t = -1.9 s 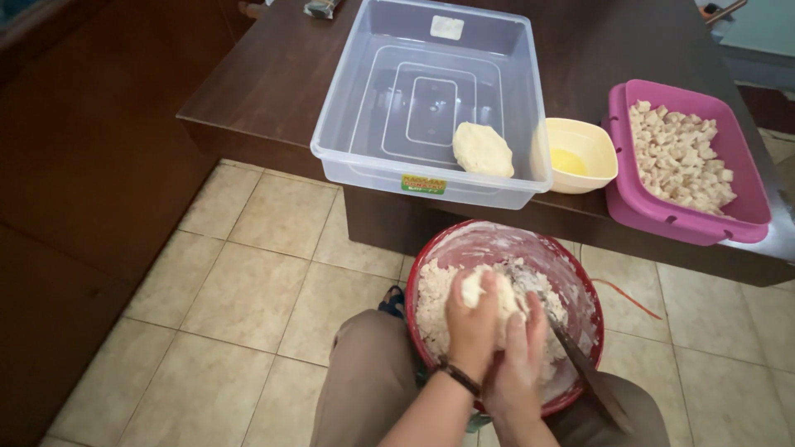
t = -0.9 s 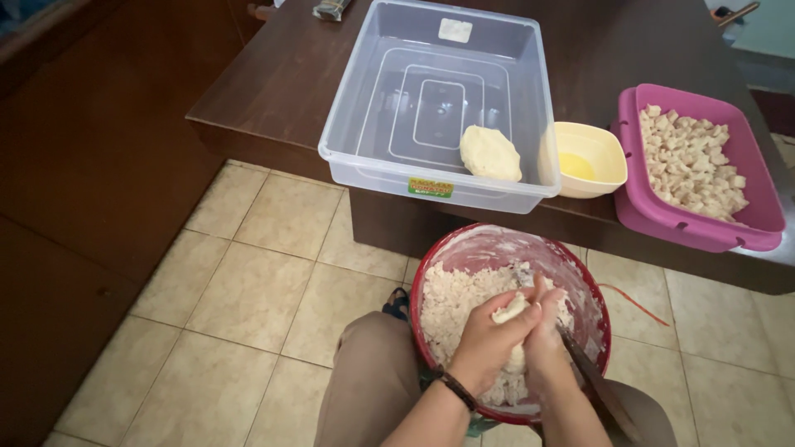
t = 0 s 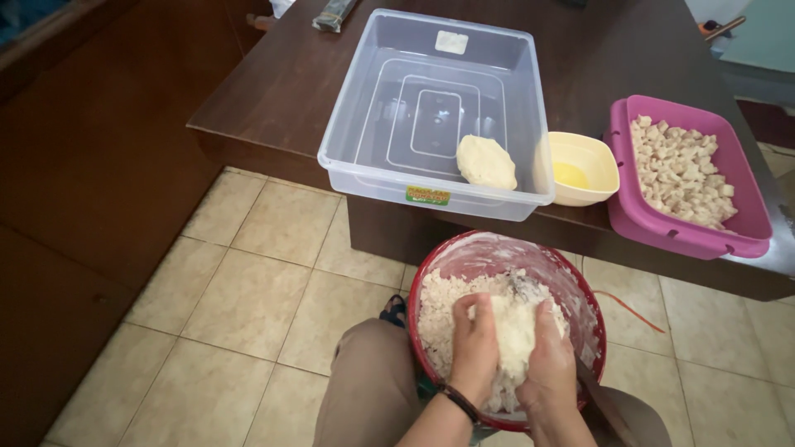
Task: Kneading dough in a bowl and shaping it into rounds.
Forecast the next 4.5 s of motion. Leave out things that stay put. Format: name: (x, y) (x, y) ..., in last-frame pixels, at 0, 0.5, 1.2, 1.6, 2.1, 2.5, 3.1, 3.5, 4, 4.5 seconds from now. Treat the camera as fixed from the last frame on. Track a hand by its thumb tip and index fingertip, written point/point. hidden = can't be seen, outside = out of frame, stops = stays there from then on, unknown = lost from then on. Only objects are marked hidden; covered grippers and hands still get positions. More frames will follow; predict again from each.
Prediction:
round dough ball: (513, 333) (506, 337) (518, 345) (489, 339) (512, 334) (499, 348) (507, 349) (499, 336) (492, 346) (485, 367)
left hand: (479, 298)/(492, 297) (515, 305)/(514, 306) (486, 302)/(500, 304) (490, 306)/(501, 308) (472, 302)/(485, 300) (476, 296)/(487, 299) (512, 314)/(513, 309) (468, 300)/(485, 306) (443, 297)/(474, 311) (468, 320)/(513, 329)
right hand: (548, 306)/(526, 302) (589, 308)/(537, 282) (573, 312)/(525, 321) (567, 311)/(537, 289) (562, 320)/(526, 319) (521, 319)/(500, 304) (570, 308)/(508, 304) (518, 329)/(507, 323) (549, 331)/(522, 312) (495, 347)/(486, 338)

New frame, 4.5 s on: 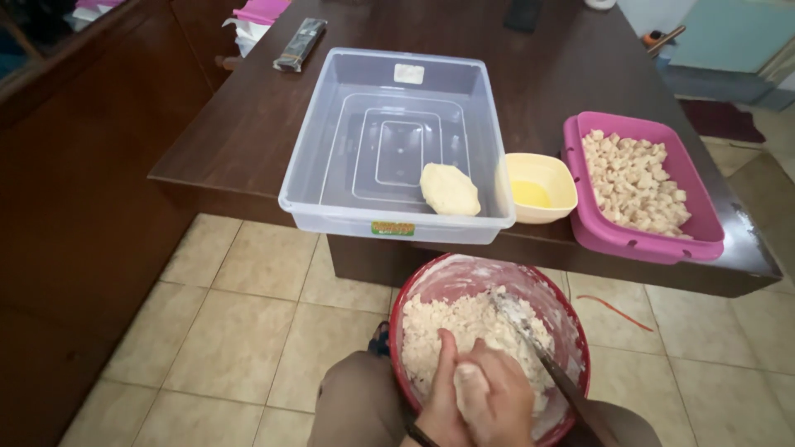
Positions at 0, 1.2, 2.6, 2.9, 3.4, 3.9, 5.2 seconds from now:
round dough ball: (470, 385) (388, 182) (364, 196) stops
crumbly white dough mixture: (475, 341) (475, 341) (475, 352) (485, 352) (494, 346) (486, 339) (488, 338)
left hand: (446, 340)/(491, 344) (464, 359)/(458, 343) (435, 336)/(432, 327) (430, 335)/(430, 328) (413, 342)/(418, 337) (421, 345)/(424, 339) (410, 308)/(396, 289)
right hand: (471, 366)/(463, 357) (381, 201)/(404, 147) (469, 353)/(463, 334) (481, 356)/(475, 314) (417, 322)/(421, 306) (466, 369)/(467, 360) (431, 343)/(440, 342)

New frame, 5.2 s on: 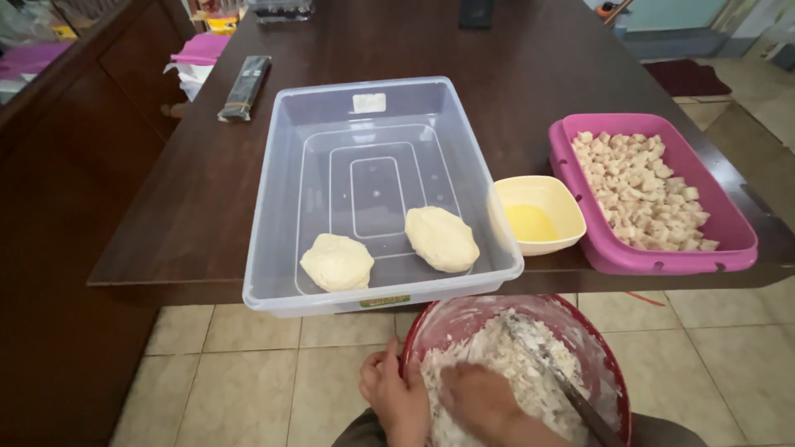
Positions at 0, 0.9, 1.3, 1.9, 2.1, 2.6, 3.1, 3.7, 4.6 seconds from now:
long dark-handled spatula: (568, 386) (568, 386) (568, 386) (568, 386) (568, 386) (568, 386) (577, 412) (618, 422) (614, 389)
crumbly white dough mixture: (506, 379) (491, 392) (507, 404) (509, 389) (506, 388) (489, 398) (490, 406) (500, 401) (494, 407)
left hand: (414, 361)/(395, 343) (407, 356)/(400, 338) (402, 360)/(401, 346) (405, 360)/(402, 347) (403, 361)/(402, 348) (399, 379)/(393, 366) (404, 374)/(399, 370) (408, 374)/(400, 358) (408, 374)/(399, 359)
right hand: (445, 396)/(454, 390) (443, 360)/(446, 342) (417, 365)/(424, 364) (446, 398)/(444, 387) (442, 377)/(439, 354) (520, 392)/(507, 369) (526, 410)/(524, 376) (597, 414)/(599, 397) (572, 371)/(568, 371)

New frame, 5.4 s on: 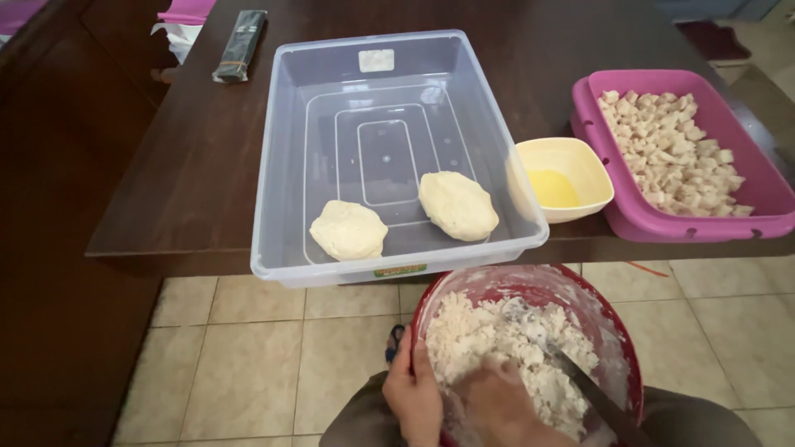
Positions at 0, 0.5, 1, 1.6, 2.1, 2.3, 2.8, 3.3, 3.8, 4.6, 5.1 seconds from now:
crumbly white dough mixture: (511, 360) (519, 351) (501, 379) (512, 377) (511, 379) (516, 378) (511, 382) (524, 365) (524, 358) (521, 377) (525, 361)
right hand: (457, 398)/(467, 395) (467, 329)/(470, 308) (466, 295)/(468, 281) (479, 375)/(485, 372) (443, 377)/(441, 353) (473, 414)/(460, 381) (428, 362)/(434, 366) (459, 392)/(458, 366) (448, 330)/(451, 303) (456, 351)/(472, 361) (470, 387)/(478, 376)

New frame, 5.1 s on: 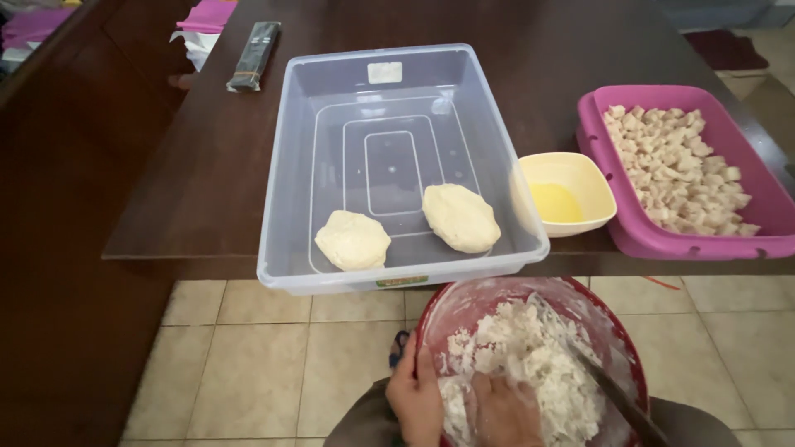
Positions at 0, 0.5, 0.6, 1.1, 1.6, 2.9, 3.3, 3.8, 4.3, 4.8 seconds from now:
right hand: (469, 394)/(477, 382) (453, 326)/(463, 313) (453, 320)/(462, 309) (456, 417)/(452, 387) (434, 376)/(449, 376) (452, 321)/(466, 306) (474, 401)/(474, 368) (446, 370)/(460, 359) (472, 420)/(478, 409) (445, 355)/(443, 326)

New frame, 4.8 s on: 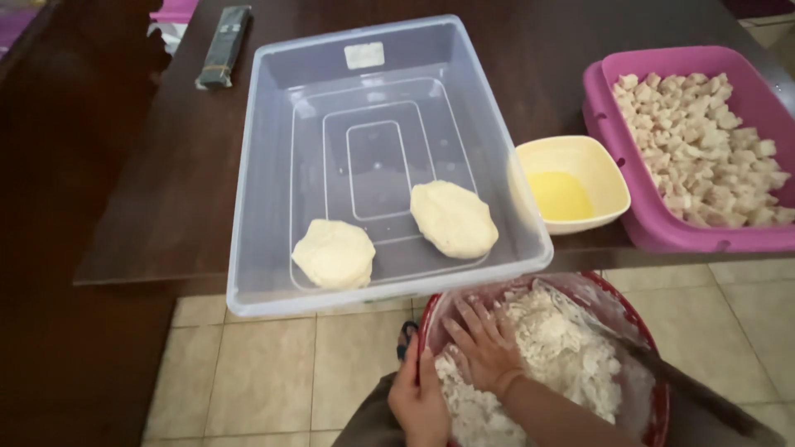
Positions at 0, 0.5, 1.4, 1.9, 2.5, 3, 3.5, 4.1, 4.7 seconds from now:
crumbly white dough mixture: (537, 370) (515, 383) (535, 368) (534, 363) (534, 372) (536, 373) stops
right hand: (451, 349)/(448, 319) (493, 346)/(489, 328) (511, 444)/(483, 412) (466, 432)/(440, 396) (492, 383)/(479, 367) (442, 383)/(446, 362) (498, 420)/(495, 391) (464, 388)/(479, 371) (480, 380)/(479, 354)

